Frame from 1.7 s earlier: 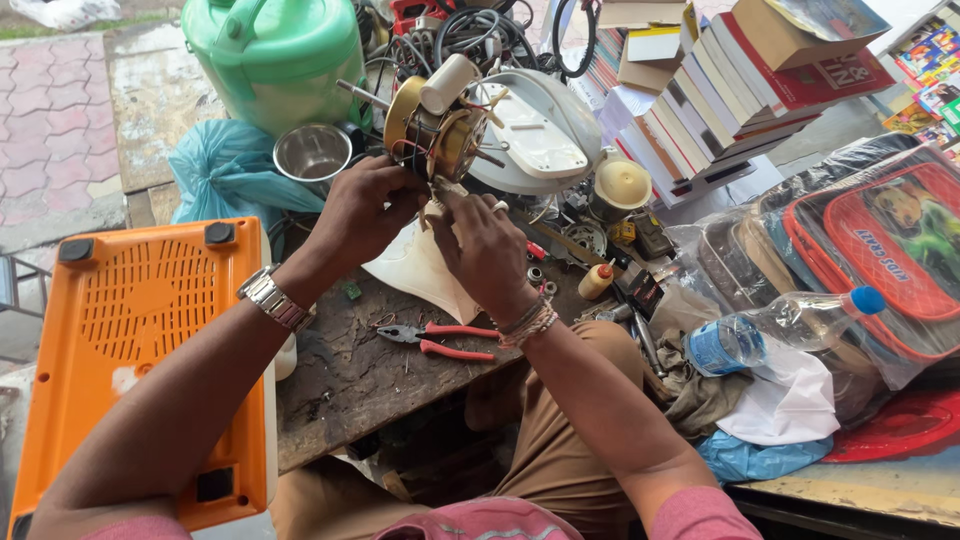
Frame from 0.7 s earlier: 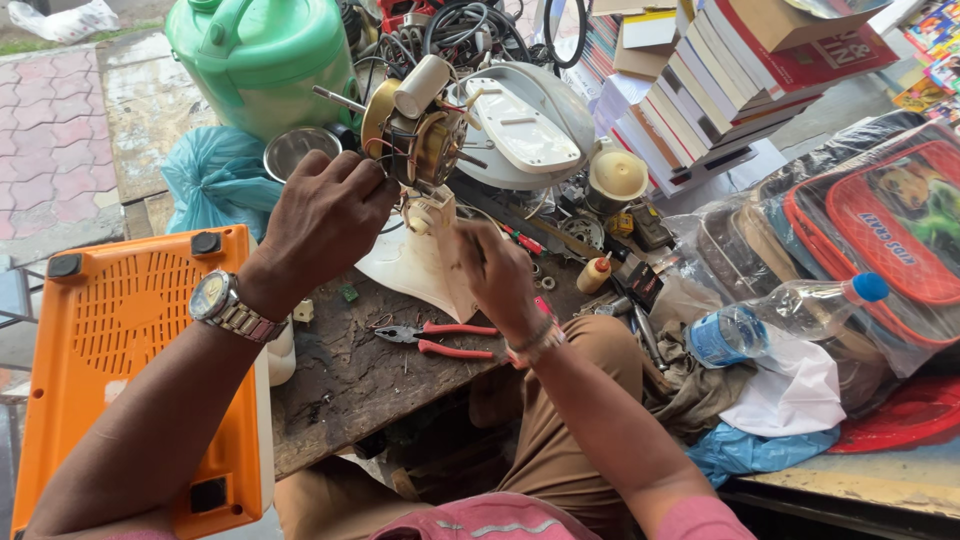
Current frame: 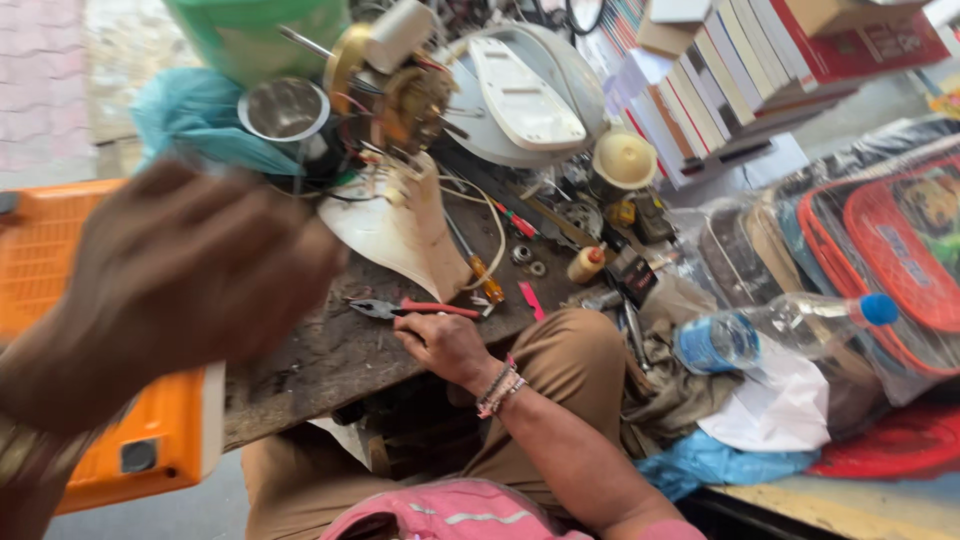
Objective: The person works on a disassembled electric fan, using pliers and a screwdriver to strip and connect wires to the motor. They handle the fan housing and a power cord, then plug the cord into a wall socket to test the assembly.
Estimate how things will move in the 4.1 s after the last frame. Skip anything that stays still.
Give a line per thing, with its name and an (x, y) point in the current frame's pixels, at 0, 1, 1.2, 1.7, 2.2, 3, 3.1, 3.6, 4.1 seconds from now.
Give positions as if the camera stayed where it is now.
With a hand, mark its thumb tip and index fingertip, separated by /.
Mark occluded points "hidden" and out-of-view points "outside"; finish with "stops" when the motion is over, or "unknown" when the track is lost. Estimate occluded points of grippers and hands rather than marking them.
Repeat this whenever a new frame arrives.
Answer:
grey round fan base with white plate: (521, 94) (521, 94) (521, 94) (524, 84) (531, 18) (452, 28) stops
left hand: (322, 246)/(319, 245) (379, 331)/(349, 307) (378, 330)/(351, 306) (376, 328)/(358, 308) (377, 324)/(358, 302) (379, 321)/(360, 301) stops
right hand: (398, 339)/(399, 329) (542, 166)/(536, 165) (541, 157)/(537, 150) (553, 133)/(554, 124) (562, 74)/(571, 60) (457, 118)/(452, 112) (483, 140)/(483, 127) (654, 172)/(684, 159) (636, 165)/(644, 163)

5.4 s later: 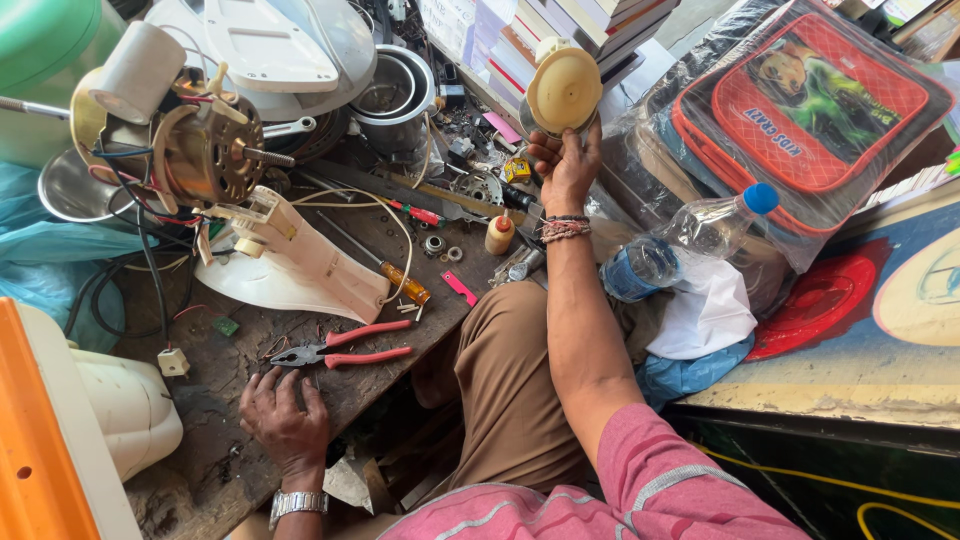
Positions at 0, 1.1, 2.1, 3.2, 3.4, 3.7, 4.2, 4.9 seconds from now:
small steel jar with cream lid: (562, 90) (523, 97) (493, 122) stops
nested steel mixer jars: (390, 96) (390, 96) (390, 96) (390, 96) (383, 94) (377, 96) (336, 123) (337, 123)
small yellow box: (516, 171) (516, 171) (546, 160) (547, 203) stops
right hand: (570, 126)/(589, 102) (542, 131)/(556, 104) (542, 170)/(553, 151) (392, 144)/(399, 101) (409, 121)/(410, 99) (390, 127)/(394, 115) (367, 156)/(359, 144) (357, 167)/(354, 144)

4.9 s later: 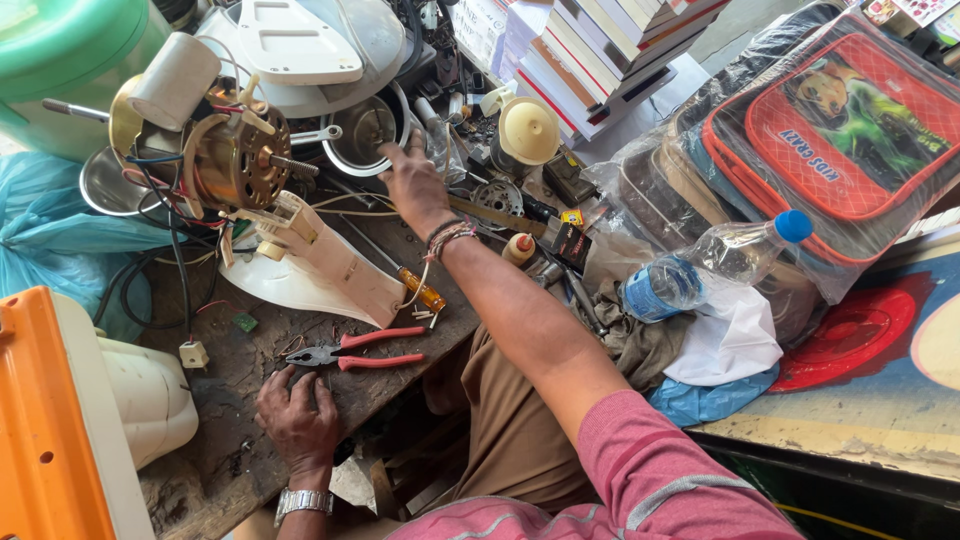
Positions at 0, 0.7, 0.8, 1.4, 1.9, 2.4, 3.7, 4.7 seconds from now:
nested steel mixer jars: (366, 129) (397, 115) (396, 112) (411, 98) stops
flat dark metal file: (396, 194) (396, 194) (396, 194) (396, 194) (387, 200) (369, 252) stops
right hand: (383, 173)/(382, 151) (439, 121)/(429, 103) (438, 126)/(432, 106) (421, 177)/(404, 144) (444, 189)/(441, 186) (423, 213)/(424, 210) (540, 159)/(540, 169) (391, 274)/(392, 264)

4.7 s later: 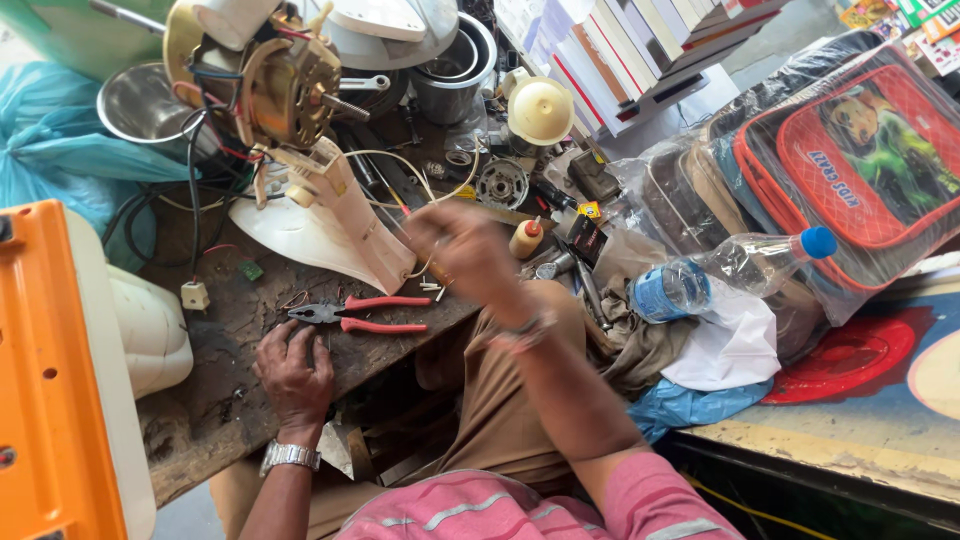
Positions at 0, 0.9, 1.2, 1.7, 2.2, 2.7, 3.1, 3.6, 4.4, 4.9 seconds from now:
short thin white wire: hidden hidden (314, 285) (284, 322) (332, 313) (373, 277) (576, 143) hidden hidden hidden
left hand: (320, 341)/(311, 329) (327, 295)/(329, 289) (279, 294)/(285, 288) (172, 281)/(178, 289) (321, 306)/(329, 302) (354, 308)/(359, 308) (289, 347)/(293, 345) (313, 344)/(283, 323) (314, 346)/(289, 325) (309, 349)/(287, 332)
right hand: (415, 235)/(416, 226) (339, 304)/(333, 296) (342, 285)/(335, 275) (325, 348)/(324, 337) (336, 317)/(316, 289) (397, 241)/(400, 238) (588, 149)/(588, 151) (569, 158)/(570, 159) (462, 282)/(479, 263) (460, 265)/(462, 256)

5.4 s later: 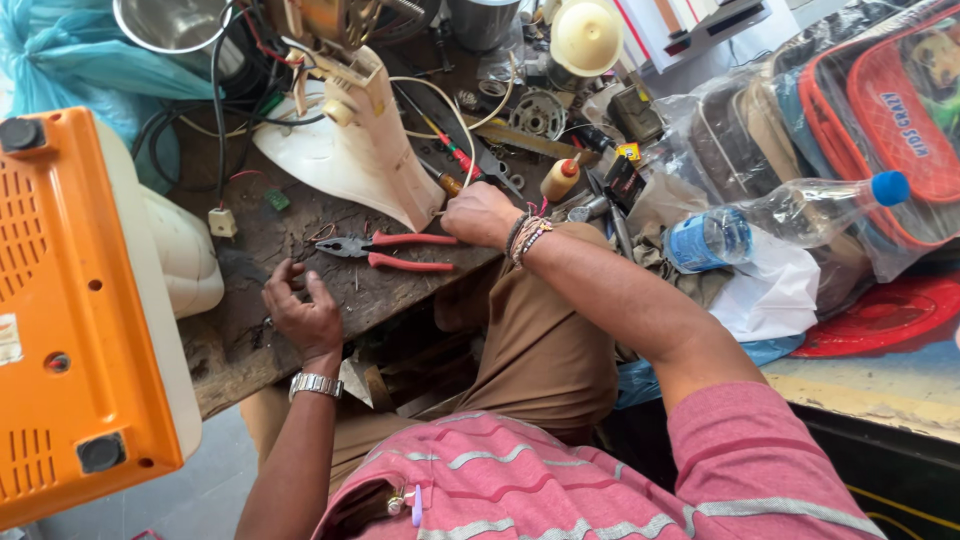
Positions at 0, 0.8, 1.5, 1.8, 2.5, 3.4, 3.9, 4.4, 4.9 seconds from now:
left hand: (311, 277)/(292, 262) (351, 277)/(341, 275) (317, 279)/(313, 281) (302, 278)/(296, 275) (308, 257)/(307, 229) (298, 295)/(285, 290) (355, 284)/(329, 259) (355, 281)/(331, 257) (357, 279)/(335, 253)
right hand: (461, 221)/(468, 227) (473, 220)/(474, 213) (475, 224)/(478, 213) (472, 222)/(480, 213) (376, 262)/(396, 250) (385, 258)/(398, 247) (437, 151)/(436, 143) (452, 9)/(442, 10) outside

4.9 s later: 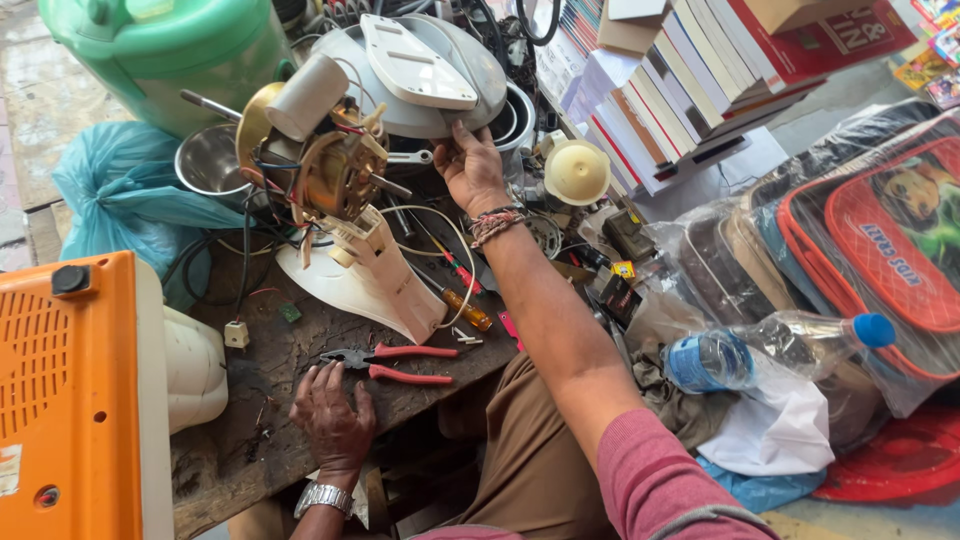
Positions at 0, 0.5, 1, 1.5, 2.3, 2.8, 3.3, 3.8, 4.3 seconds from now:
grey round fan base with white plate: (413, 72) (465, 95) (607, 223) (619, 219) (622, 223) (618, 217) (616, 208) (615, 211) (623, 210)
nested steel mixer jars: (509, 123) (509, 123) (509, 123) (509, 123) (509, 123) (509, 123) (482, 137) (458, 211) (484, 352)
left hand: (360, 388)/(338, 363) (356, 387)/(334, 365) (356, 388)/(332, 367) (348, 394)/(340, 376) (347, 400)/(351, 406) (485, 286)/(475, 240) (492, 198)/(473, 156) (483, 253)/(467, 247) (475, 390)/(471, 375)
right hand: (459, 123)/(461, 111) (533, 140)/(539, 125) (666, 295)/(679, 269) stops

